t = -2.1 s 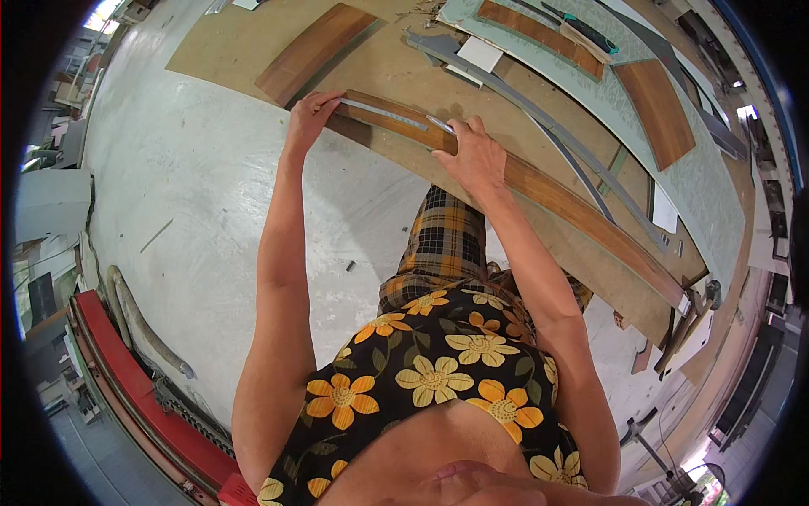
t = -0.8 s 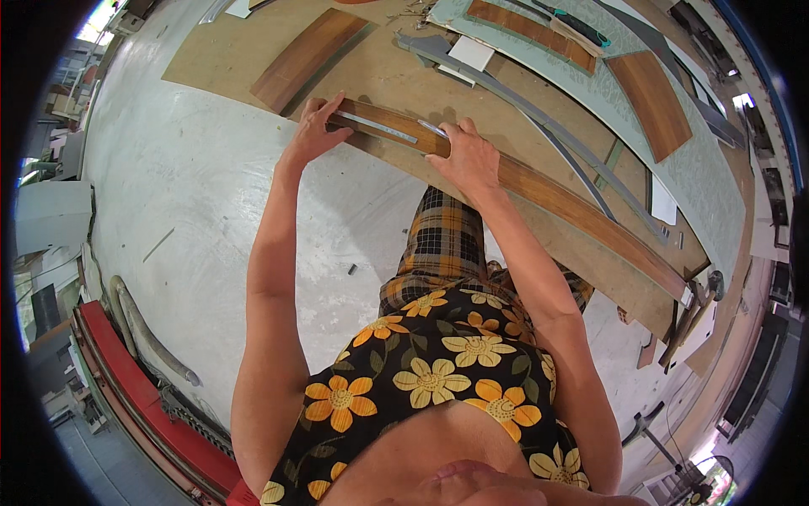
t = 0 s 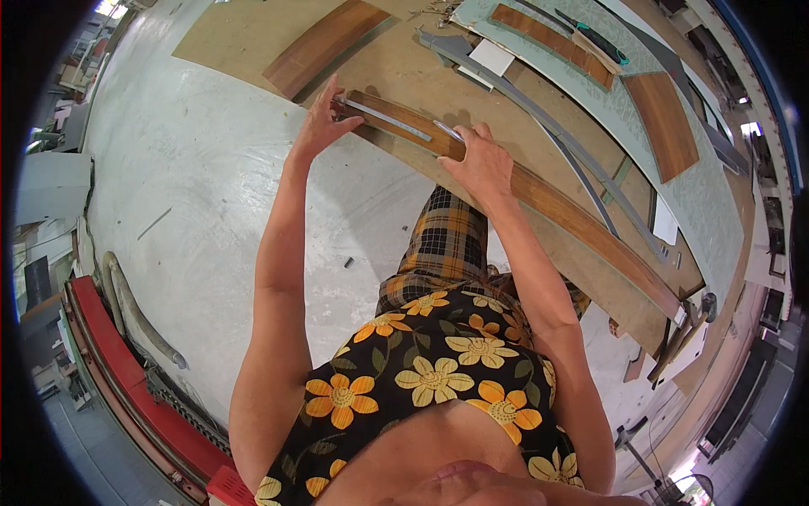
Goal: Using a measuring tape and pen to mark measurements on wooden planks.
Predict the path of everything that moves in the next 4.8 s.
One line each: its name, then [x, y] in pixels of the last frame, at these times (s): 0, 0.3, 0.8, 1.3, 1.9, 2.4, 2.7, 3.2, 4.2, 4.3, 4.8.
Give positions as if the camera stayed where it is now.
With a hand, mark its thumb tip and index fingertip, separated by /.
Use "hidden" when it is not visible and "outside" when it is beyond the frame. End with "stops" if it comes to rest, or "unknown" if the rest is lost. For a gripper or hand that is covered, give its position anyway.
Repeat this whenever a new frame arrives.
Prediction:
blue and silver pen: [459, 137] [459, 135] [461, 133] [460, 136] [483, 130] [502, 141] [499, 132] [480, 140] [478, 133] [478, 129] [469, 126]
left hand: [358, 118]/[336, 74] [339, 97]/[323, 76] [330, 92]/[340, 106] [338, 98]/[347, 107] stops
right hand: [446, 161]/[460, 131] [445, 159]/[460, 131] [447, 159]/[462, 127] [446, 162]/[461, 129] [474, 153]/[480, 125] [500, 140]/[485, 128] [492, 129]/[478, 123] [476, 133]/[464, 136] [472, 126]/[461, 129] [472, 122]/[461, 124] [461, 120]/[453, 122]

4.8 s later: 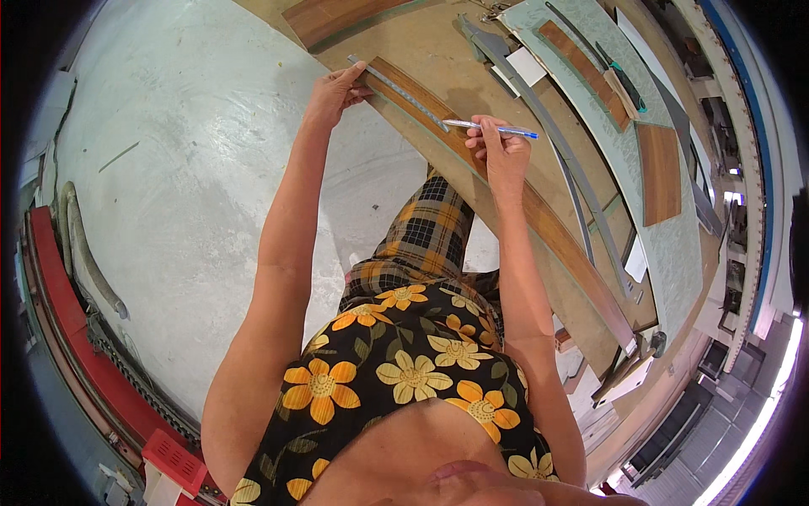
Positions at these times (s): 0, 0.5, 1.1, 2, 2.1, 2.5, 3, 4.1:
steel ruler: [401, 91] [402, 91] [402, 90] [400, 91] [400, 91] [397, 93] [394, 89] [367, 73]
blue and silver pen: [490, 128] [495, 124] [493, 125] [489, 127] [493, 125] [554, 146] [524, 187] [522, 186]
left hand: [361, 63]/[365, 75] [362, 63]/[367, 75] [362, 63]/[367, 75] [362, 62]/[366, 75] [362, 62]/[366, 74] [361, 64]/[368, 76] [357, 59]/[360, 70] [314, 52]/[329, 57]
right hand: [485, 120]/[474, 119] [485, 116]/[475, 117] [483, 118]/[474, 117] [479, 121]/[471, 118] [482, 120]/[474, 117] [538, 143]/[535, 136] [503, 208]/[525, 179] [499, 204]/[520, 177]

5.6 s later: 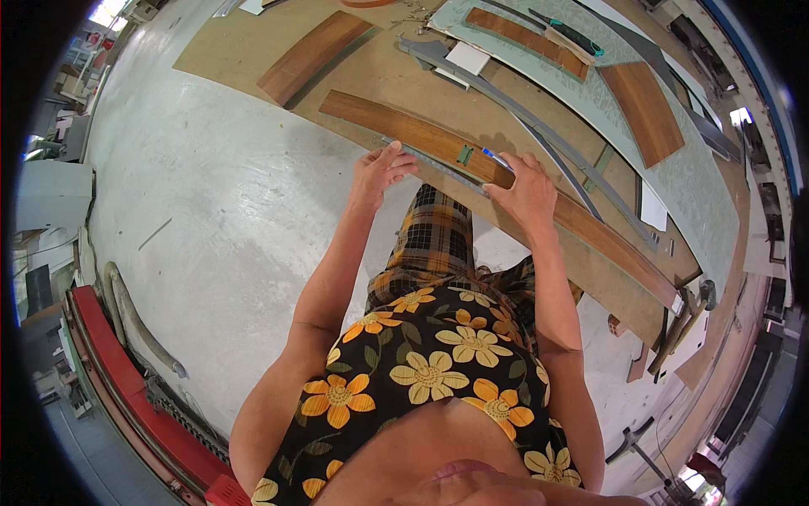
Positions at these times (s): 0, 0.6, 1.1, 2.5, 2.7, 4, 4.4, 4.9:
left hand: [396, 142]/[403, 152] [396, 142]/[405, 148] [397, 138]/[403, 148] [411, 140]/[405, 148] [410, 139]/[404, 145] [439, 179]/[437, 180] [441, 161]/[441, 168] [438, 163]/[440, 170]

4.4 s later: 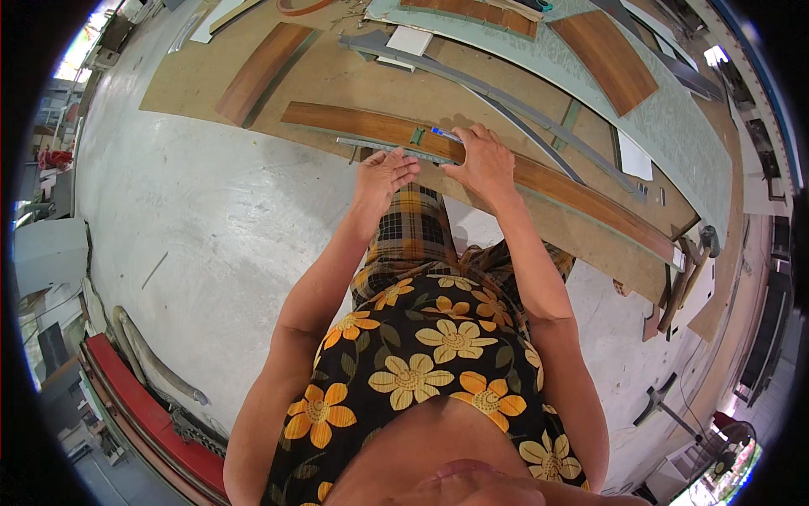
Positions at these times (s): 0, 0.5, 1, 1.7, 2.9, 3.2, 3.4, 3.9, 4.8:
blue and silver pen: [461, 140] [461, 141] [461, 142] [461, 142] [461, 144] [459, 144] [459, 143] [458, 144] [507, 120]
left hand: [399, 148]/[402, 154] [397, 150]/[400, 157] [395, 144]/[402, 156] [336, 148]/[348, 103] [366, 154]/[375, 110] [385, 157]/[394, 114] [386, 157]/[394, 116] [400, 163]/[390, 118] [403, 164]/[389, 120]
right hand: [448, 169]/[458, 133] [446, 170]/[457, 132] [446, 172]/[457, 134] [446, 170]/[458, 133] [446, 172]/[457, 138] [445, 170]/[458, 137] [445, 171]/[458, 138] [444, 172]/[457, 139] [478, 139]/[485, 128]

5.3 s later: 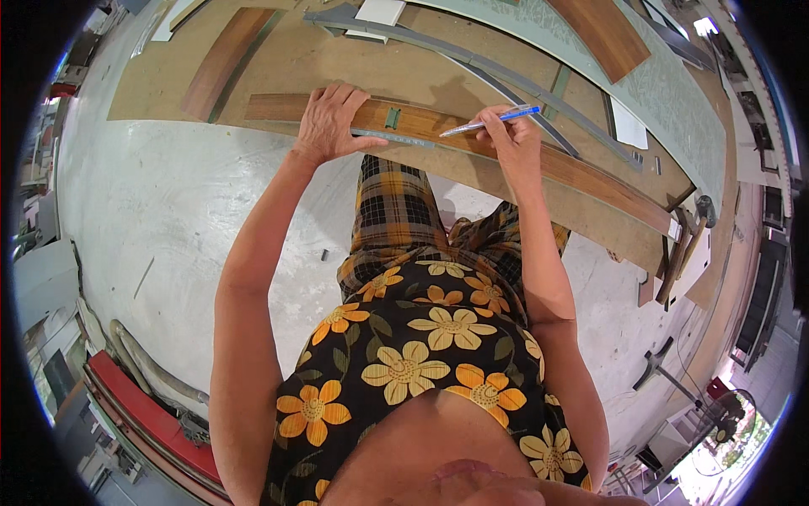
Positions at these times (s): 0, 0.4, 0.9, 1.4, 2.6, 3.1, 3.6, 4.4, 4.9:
blue and silver pen: [490, 121] [483, 122] [477, 121] [473, 117] [468, 105] [465, 104] [471, 109] [461, 109] [466, 97]
right hand: [485, 113]/[477, 118] [476, 115]/[472, 118] [468, 113]/[465, 117] [462, 112]/[460, 115] [454, 103]/[454, 108] [449, 104]/[455, 104] [462, 101]/[493, 58] [452, 99]/[453, 101] [454, 93]/[456, 93]

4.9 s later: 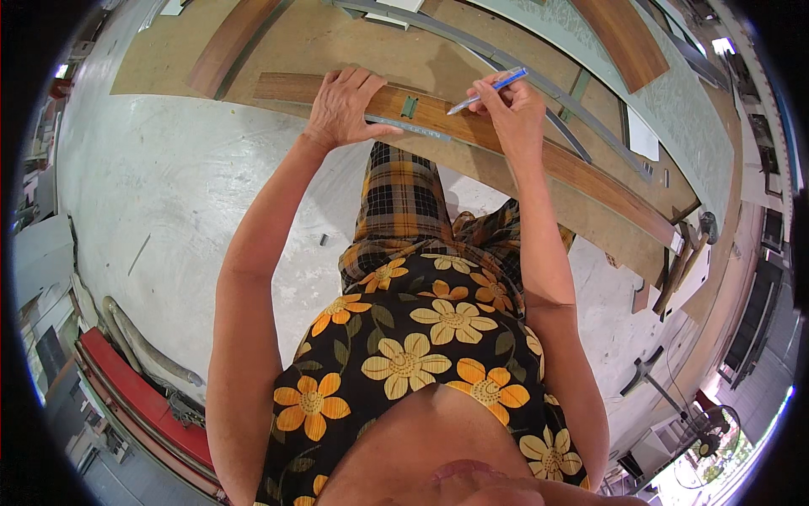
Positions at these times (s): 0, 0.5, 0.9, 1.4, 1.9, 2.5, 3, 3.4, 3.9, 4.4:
blue and silver pen: [487, 92] [482, 97] [484, 97] [478, 101] [486, 90] [519, 127] [461, 142] stops
left hand: [398, 132]/[381, 83] [398, 134]/[380, 84] [396, 132]/[379, 83] [398, 132]/[380, 83] [396, 131]/[379, 83] [391, 131]/[377, 83] [389, 128]/[380, 81] [388, 128]/[379, 81] [388, 129]/[379, 81] [347, 133]/[318, 108]
right hand: [475, 87]/[477, 87] [471, 90]/[473, 90] [476, 84]/[478, 85] [472, 88]/[474, 91] [473, 83]/[476, 86] [513, 125]/[514, 117] [430, 141]/[442, 126] [433, 139]/[442, 132] [438, 143]/[443, 142] [437, 143]/[443, 141]

